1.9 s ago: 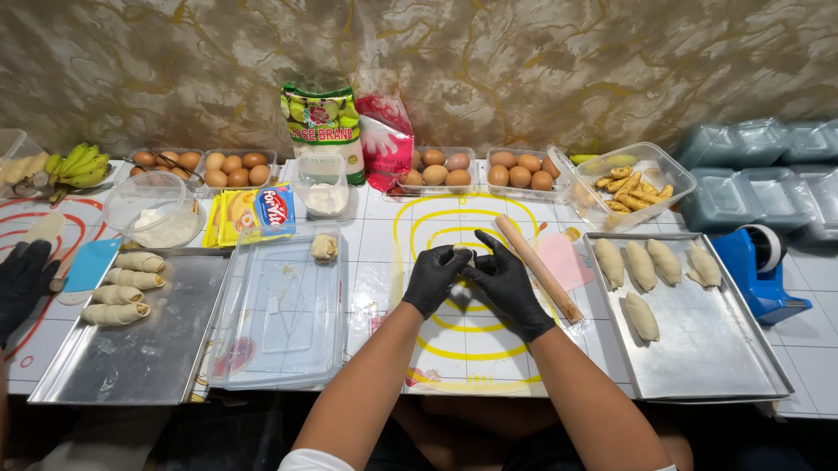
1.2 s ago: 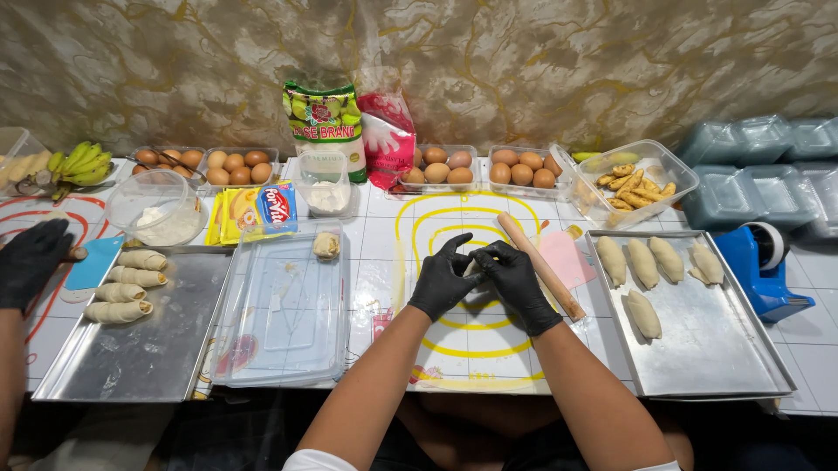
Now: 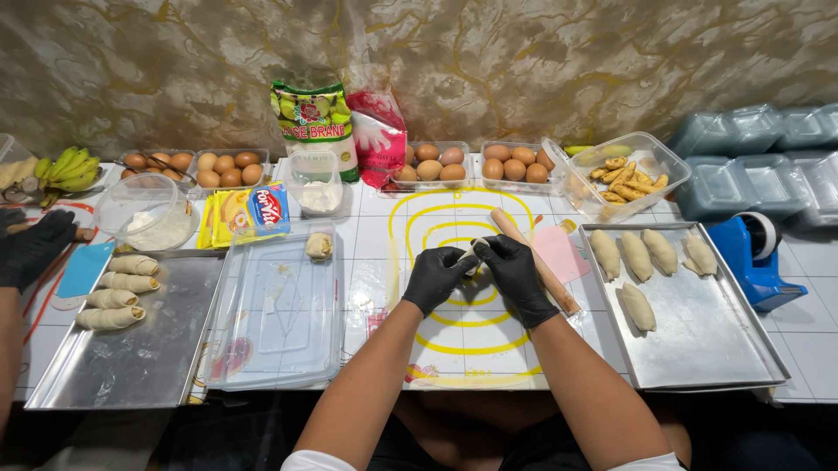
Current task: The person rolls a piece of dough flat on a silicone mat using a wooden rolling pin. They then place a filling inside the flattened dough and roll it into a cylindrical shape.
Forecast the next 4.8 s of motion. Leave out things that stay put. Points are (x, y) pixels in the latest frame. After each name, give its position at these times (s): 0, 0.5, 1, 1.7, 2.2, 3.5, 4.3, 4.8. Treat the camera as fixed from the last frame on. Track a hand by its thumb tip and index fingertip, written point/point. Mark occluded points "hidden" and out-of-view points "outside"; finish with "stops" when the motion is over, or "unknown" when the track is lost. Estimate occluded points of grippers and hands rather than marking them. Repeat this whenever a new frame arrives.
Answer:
left hand: (479, 261)/(473, 262) (474, 261)/(470, 265) (478, 271)/(472, 266) (459, 245)/(467, 246) (466, 246)/(466, 248) (472, 255)/(469, 241) (468, 252)/(466, 246) (468, 249)/(464, 248)

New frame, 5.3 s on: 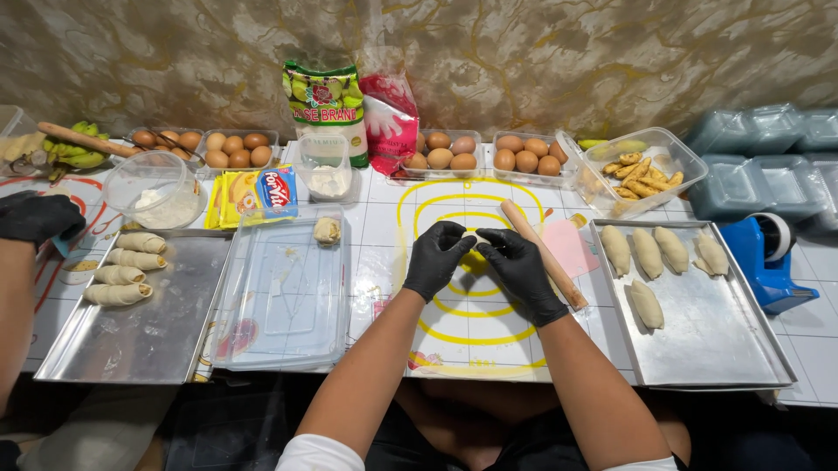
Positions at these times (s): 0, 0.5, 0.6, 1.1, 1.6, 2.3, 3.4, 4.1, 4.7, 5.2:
small piece of dough: (474, 239) (468, 259) (471, 260) hidden hidden (472, 257) hidden (472, 261) stops
wooden rolling pin: (543, 255) (543, 255) (543, 255) (543, 255) (538, 254) (506, 279) (524, 224) (500, 233) (470, 246) (472, 249)
left hand: (476, 238)/(463, 229) (469, 248)/(469, 241) (473, 254)/(476, 242) (504, 307)/(489, 256) (485, 299)/(484, 267) (427, 252)/(432, 236) (489, 297)/(485, 258) (467, 282)/(475, 250) (453, 236)/(439, 211) (457, 233)/(435, 209)
right hand: (478, 248)/(482, 230) (468, 259)/(488, 270) (473, 252)/(490, 266) (520, 232)/(513, 244) (543, 281)/(560, 264) (523, 313)/(530, 285) (543, 259)/(543, 242) (526, 266)/(524, 244) (490, 262)/(486, 224) (487, 273)/(490, 229)

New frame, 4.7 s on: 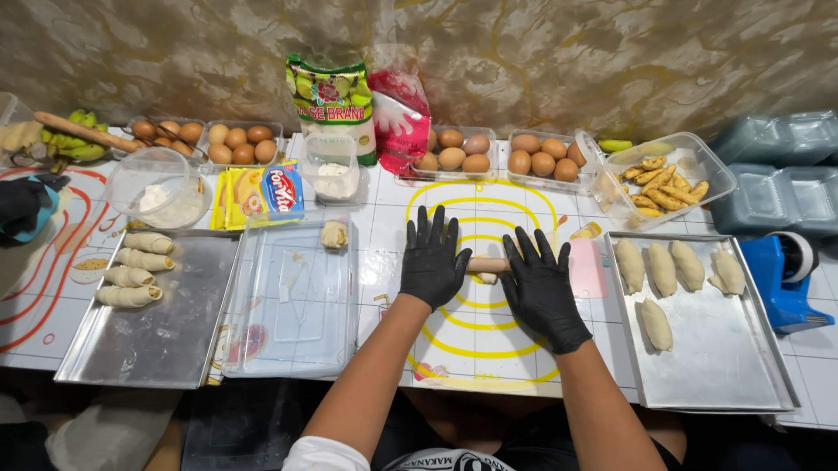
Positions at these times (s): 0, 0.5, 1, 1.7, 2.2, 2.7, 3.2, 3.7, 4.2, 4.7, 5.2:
wooden rolling pin: (487, 264) (489, 265) (490, 270) (489, 278) (488, 285) (486, 291) (485, 292) (481, 289) (484, 282) (483, 281) (488, 270)
left hand: (469, 250)/(456, 221) (473, 246)/(451, 217) (475, 252)/(451, 224) (474, 266)/(453, 236) (474, 280)/(455, 245) (471, 295)/(457, 256) (471, 295)/(457, 256) (465, 299)/(457, 265) (503, 343)/(498, 300) (503, 344)/(495, 299) (487, 313)/(485, 291)
right hand: (506, 278)/(504, 238) (502, 288)/(508, 242) (503, 297)/(509, 246) (502, 305)/(511, 251) (504, 315)/(513, 260) (505, 329)/(514, 272) (502, 331)/(514, 276) (502, 300)/(500, 283) (503, 294)/(502, 281) (506, 293)/(502, 279) (515, 284)/(509, 269)

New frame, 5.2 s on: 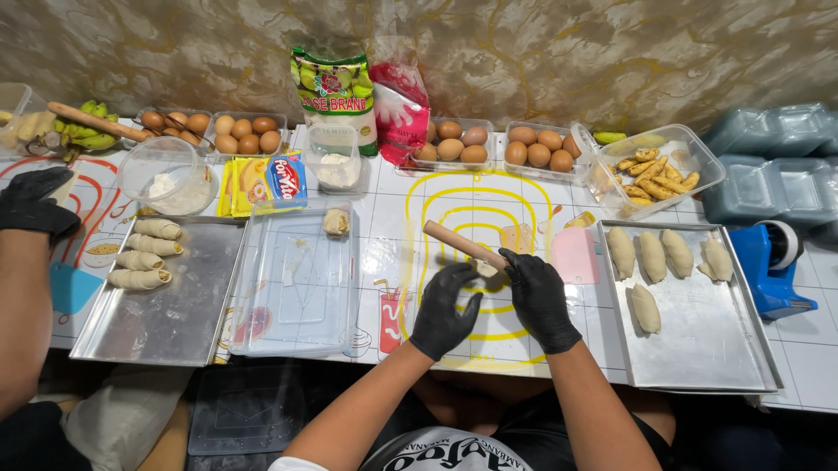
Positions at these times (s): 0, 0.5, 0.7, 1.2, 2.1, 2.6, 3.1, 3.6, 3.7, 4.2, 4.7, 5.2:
small piece of dough: (486, 267) (487, 254) (488, 252) (479, 253) (445, 249) stops
wooden rolling pin: (482, 254) (489, 237) (493, 233) (529, 222) (503, 228) (482, 220) (479, 214) (505, 245) (508, 245) (523, 252) (524, 264) (524, 261)
pink dough scraper: (574, 255) (574, 255) (574, 255) (574, 255) (574, 255) (558, 257) (545, 262) (522, 245) (550, 231) (567, 233) (566, 237) (560, 239)
left hand: (480, 294)/(478, 272) (491, 258)/(486, 251) (489, 254)/(488, 251) (487, 257)/(483, 254) (511, 242)/(513, 239) (480, 230)/(490, 222) (470, 227)/(484, 219) (490, 251)/(508, 243) (493, 251)/(515, 242) (502, 282)/(520, 248) (503, 292)/(520, 266) (504, 283)/(515, 293)
right hand: (508, 268)/(502, 253) (515, 261)/(507, 242) (515, 259)/(513, 239) (549, 252)/(538, 236) (506, 260)/(503, 245) (541, 276)/(558, 259) (531, 275)/(568, 241) (527, 244)/(542, 221) (554, 234)/(574, 213) (568, 231)/(585, 207) (565, 232)/(585, 221) (567, 237)/(579, 212)

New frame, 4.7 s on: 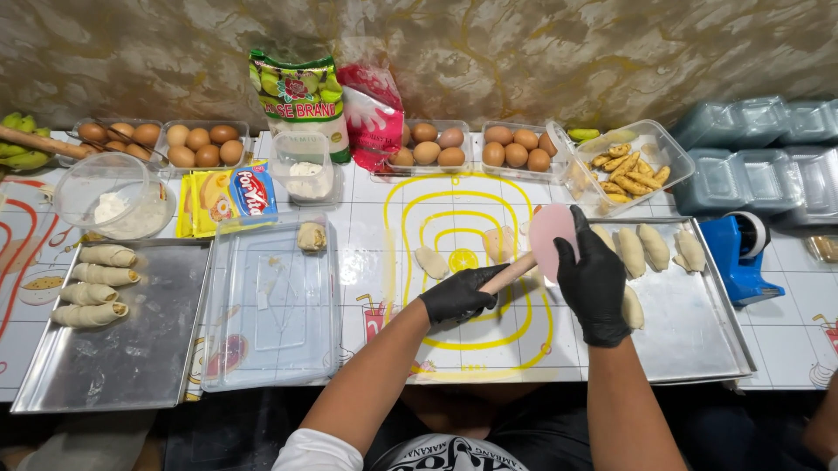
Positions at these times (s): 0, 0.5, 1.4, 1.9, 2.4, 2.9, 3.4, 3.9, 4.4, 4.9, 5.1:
pink dough scraper: (554, 241) (548, 244) (554, 250) (556, 254) (544, 259) (534, 266) (528, 271) (522, 272) (550, 261) (556, 259) (583, 250)
left hand: (494, 301)/(509, 271) (496, 293)/(507, 302) (483, 300)/(481, 290) (489, 298)/(505, 283) (497, 303)/(508, 279) (493, 308)/(507, 296) (499, 312)/(514, 283) (505, 310)/(516, 277) (502, 319)/(523, 285) (488, 305)/(515, 299) (493, 304)/(517, 301)
right hand: (554, 237)/(573, 225) (557, 243)/(567, 218) (557, 249)/(571, 232) (562, 252)/(573, 241) (544, 255)/(556, 241) (540, 270)/(550, 269) (531, 273)/(543, 266) (524, 271)/(536, 265) (550, 260)/(559, 258) (561, 264)/(570, 262) (589, 251)/(612, 239)

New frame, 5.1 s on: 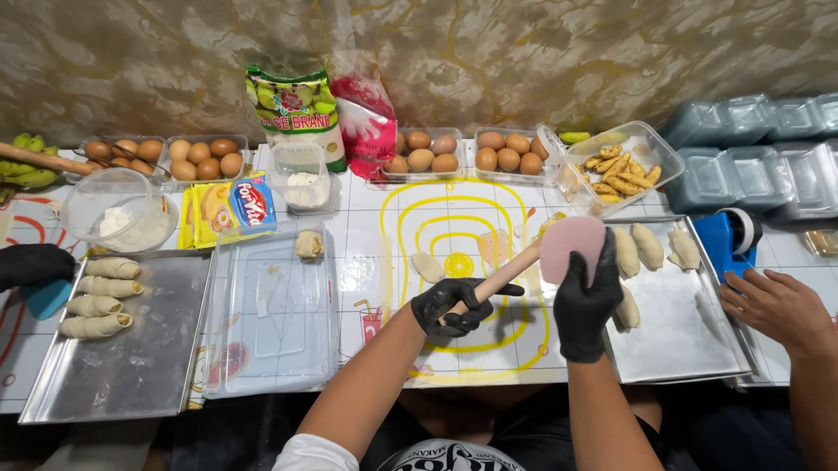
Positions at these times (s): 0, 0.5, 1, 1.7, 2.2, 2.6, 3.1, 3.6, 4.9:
small piece of dough: (427, 266) (427, 266) (428, 264) (429, 261) (457, 265) stops
wooden rolling pin: (501, 276) (496, 279) (395, 220) (370, 243) (389, 246) (457, 254) (459, 267) (456, 266) (463, 275)
pink dough scraper: (571, 250) (562, 252) (534, 261) (541, 259) stops
left hand: (484, 306)/(507, 302) (477, 298)/(489, 300) (423, 237)/(422, 230) (383, 255)/(396, 254) (401, 260)/(408, 257) (443, 267)/(438, 249) (435, 288)/(429, 245) (438, 294)/(426, 244) (457, 288)/(455, 257)
right hand: (576, 251)/(598, 238) (563, 251)/(576, 243) (542, 264)/(557, 238) (420, 271)/(424, 255) (471, 243)/(476, 227) (481, 261)/(482, 246) (481, 286)/(485, 245) (476, 283)/(483, 242) (485, 284)/(481, 270)

